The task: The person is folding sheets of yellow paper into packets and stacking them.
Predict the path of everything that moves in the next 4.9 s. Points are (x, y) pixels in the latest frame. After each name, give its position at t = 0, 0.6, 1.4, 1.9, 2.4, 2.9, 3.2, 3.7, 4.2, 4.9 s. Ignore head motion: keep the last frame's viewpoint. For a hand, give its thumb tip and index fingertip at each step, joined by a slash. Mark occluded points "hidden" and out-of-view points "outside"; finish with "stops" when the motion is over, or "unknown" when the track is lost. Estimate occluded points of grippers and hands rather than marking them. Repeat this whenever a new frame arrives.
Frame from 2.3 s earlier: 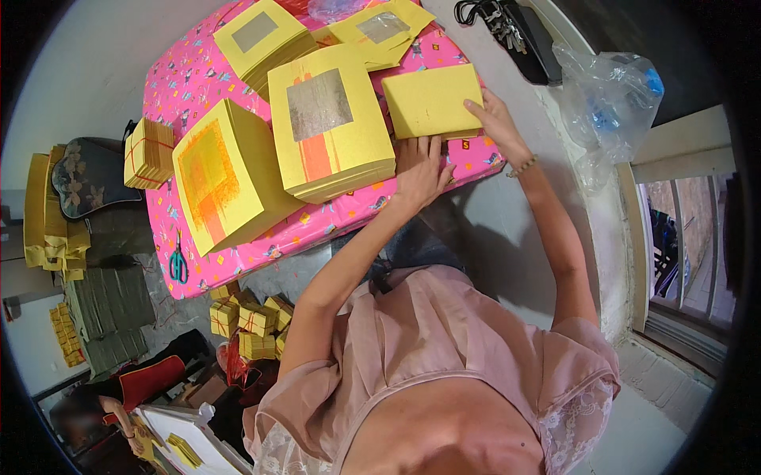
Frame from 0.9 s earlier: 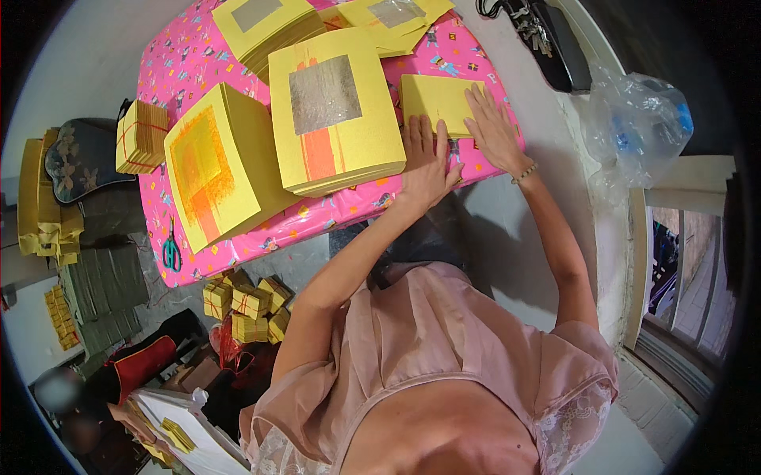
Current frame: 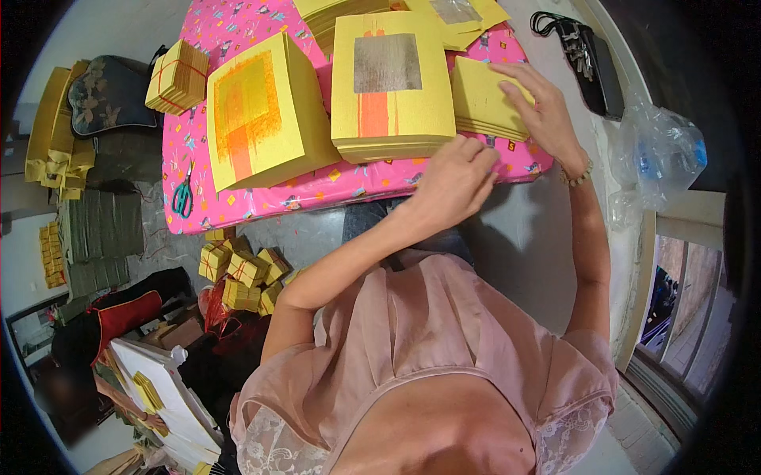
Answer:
yellow paper packet with silver foil: (390, 75) (393, 73) (394, 71) (393, 68) (393, 41) (396, 45) (396, 46) (396, 48) (390, 42) (385, 39)
left hand: (488, 174)/(489, 149) (379, 141)/(377, 114) (372, 129)/(378, 115) (370, 117)/(373, 110) (407, 87)/(402, 39) (427, 77)/(406, 33) (428, 78)/(405, 36) (428, 80)/(405, 40) (418, 79)/(406, 40) (410, 73)/(398, 35)
right hand: (503, 91)/(492, 71) (438, 132)/(438, 115) (440, 117)/(438, 114) (438, 122)/(439, 107) (428, 23)/(436, 18) (419, 16)/(428, 10) (399, 17)/(402, 10) (394, 25)/(397, 18) (432, 73)/(423, 46) (422, 80)/(408, 52)

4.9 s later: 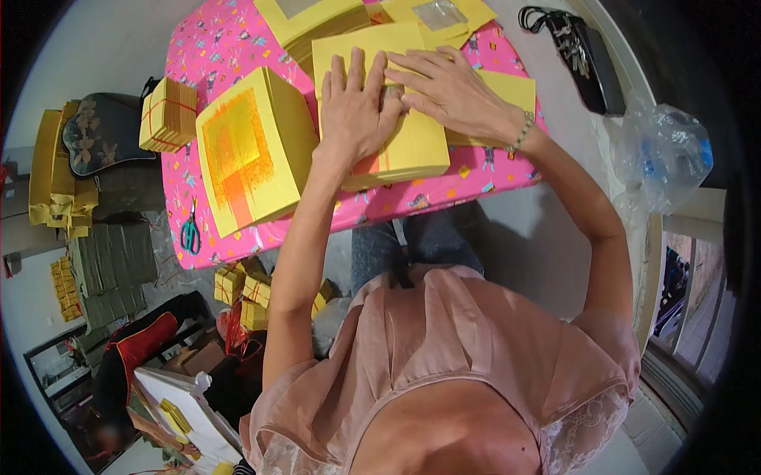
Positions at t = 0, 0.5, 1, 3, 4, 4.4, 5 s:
yellow paper packet with silver foil: (369, 57) (378, 57) (376, 48) (496, 110) (489, 108) (485, 96) (485, 96)
left hand: (398, 93)/(380, 53) (385, 102)/(361, 61) (369, 88)/(349, 73) (491, 179)/(482, 138) (493, 172)/(483, 127) (503, 181)/(492, 129) (403, 173)/(396, 141)
right hand: (411, 101)/(394, 72) (413, 109)/(391, 77) (408, 79)/(400, 63) (509, 113)/(520, 112) (495, 128)/(496, 97) (504, 117)/(504, 87) (438, 168)/(426, 134)

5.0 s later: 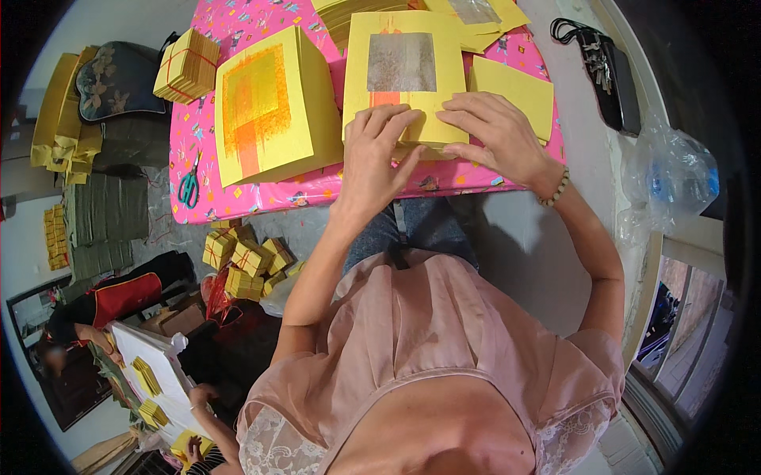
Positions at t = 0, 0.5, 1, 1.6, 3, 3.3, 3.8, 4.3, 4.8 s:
yellow paper packet with silver foil: (403, 75) (404, 76) (403, 75) (404, 55) (407, 44) (407, 44) (403, 40) (404, 39) (399, 32)
left hand: (416, 149)/(415, 116) (408, 147)/(405, 113) (408, 145)/(404, 115) (404, 105)/(406, 81) (439, 81)/(421, 40) (438, 81)/(421, 41) (425, 83)/(418, 47) (406, 83)/(398, 44) (412, 67)/(396, 34)
right hand: (452, 149)/(445, 114) (454, 132)/(451, 126) (456, 124)/(450, 120) (460, 101)/(467, 89) (407, 26)/(405, 15) (406, 26)/(403, 15) (441, 85)/(431, 48) (445, 99)/(429, 61) (431, 67)/(426, 48)

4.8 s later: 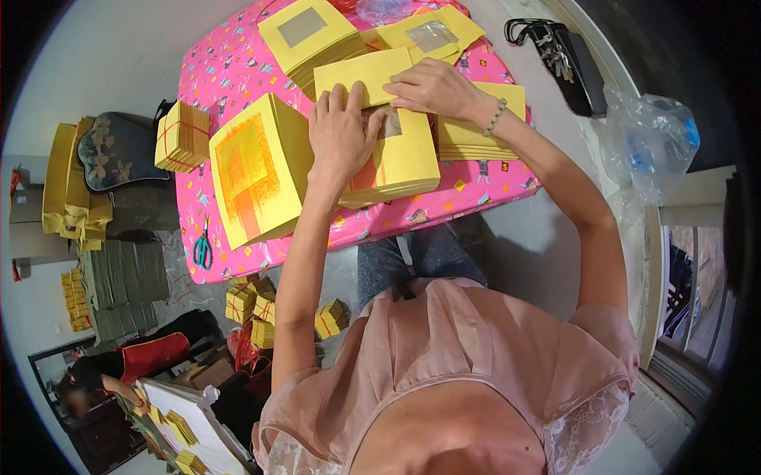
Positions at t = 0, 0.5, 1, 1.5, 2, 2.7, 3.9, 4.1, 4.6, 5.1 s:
yellow paper packet with silver foil: (364, 78) (396, 53) (480, 93) (480, 111) (478, 118) (472, 122) (478, 108) stops
left hand: (382, 111)/(361, 82) (357, 85)/(366, 55) (488, 191)/(505, 158) (478, 184)/(479, 144) (482, 182)/(470, 146) (491, 180)/(487, 140) (379, 189)/(376, 162) (375, 189)/(375, 162) (367, 184)/(369, 166) (363, 183)/(371, 166)
right hand: (400, 106)/(391, 88) (434, 50)/(439, 36) (519, 111)/(510, 107) (513, 127)/(511, 125) (513, 130)/(518, 124) (496, 126)/(500, 97) (417, 180)/(409, 156) (416, 176)/(413, 159) (411, 161)/(411, 160) (410, 161)/(413, 159)

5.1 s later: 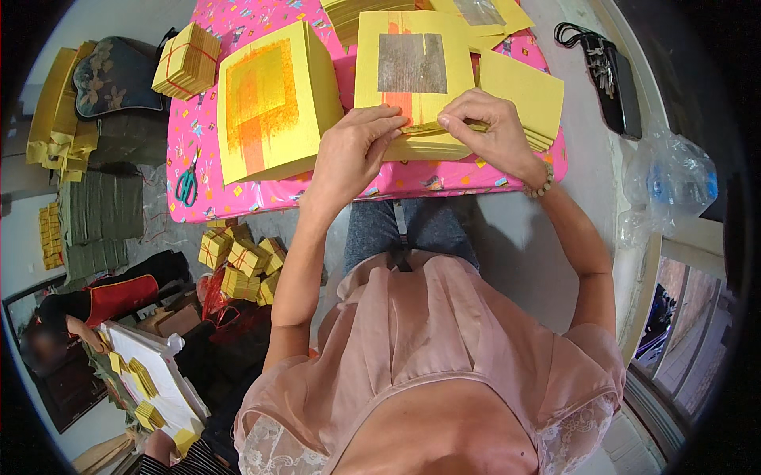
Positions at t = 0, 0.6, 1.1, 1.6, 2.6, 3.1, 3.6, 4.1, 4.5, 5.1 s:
yellow paper packet with silver foil: (414, 71) (414, 48) (414, 35) (415, 34) (413, 24) (418, 28) (421, 25) (466, 9) (573, 60) (533, 99)
left hand: (389, 133)/(401, 118) (394, 91)/(401, 64) (448, 90)/(432, 38) (448, 86)/(429, 39) (438, 81)/(429, 46) (419, 83)/(405, 44) (407, 65)/(400, 32) (399, 32)/(415, 7) (513, 150)/(549, 129) (506, 166)/(508, 126)
right hand: (445, 122)/(447, 121) (453, 78)/(460, 67) (436, 17)/(445, 13) (416, 20)/(420, 14) (448, 83)/(442, 47) (445, 99)/(434, 60) (440, 63)/(437, 47) (489, 25)/(506, 9) (570, 83)/(556, 76) (532, 118)/(540, 115)

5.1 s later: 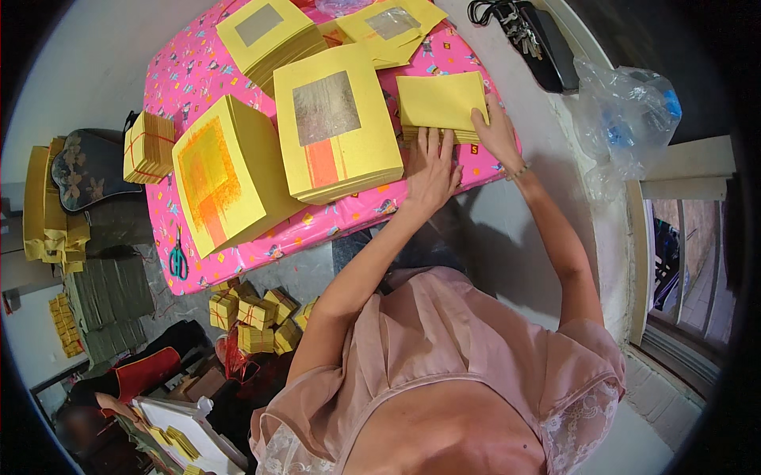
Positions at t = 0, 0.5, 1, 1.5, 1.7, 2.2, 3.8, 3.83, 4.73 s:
yellow paper packet with silver foil: (441, 101) (443, 98) (413, 90) (394, 109) stops
yellow paper packet with silver foil: (334, 119) (334, 119) (334, 119) (334, 119) (334, 119) (330, 119) (336, 112) (337, 113) (333, 101)
left hand: (460, 167)/(448, 127) (456, 158)/(446, 117) (457, 162)/(448, 121) (462, 159)/(447, 112) (462, 175)/(458, 136) (321, 162)/(284, 132) (335, 177)/(318, 143) (335, 177)/(319, 143) (335, 150)/(323, 146)
right hand: (475, 110)/(482, 104) (478, 109)/(485, 103) (454, 115)/(453, 84) (459, 107)/(457, 79) (454, 90)/(449, 63) (381, 177)/(363, 137) (388, 159)/(385, 143) (388, 161)/(384, 143) (419, 135)/(418, 108)

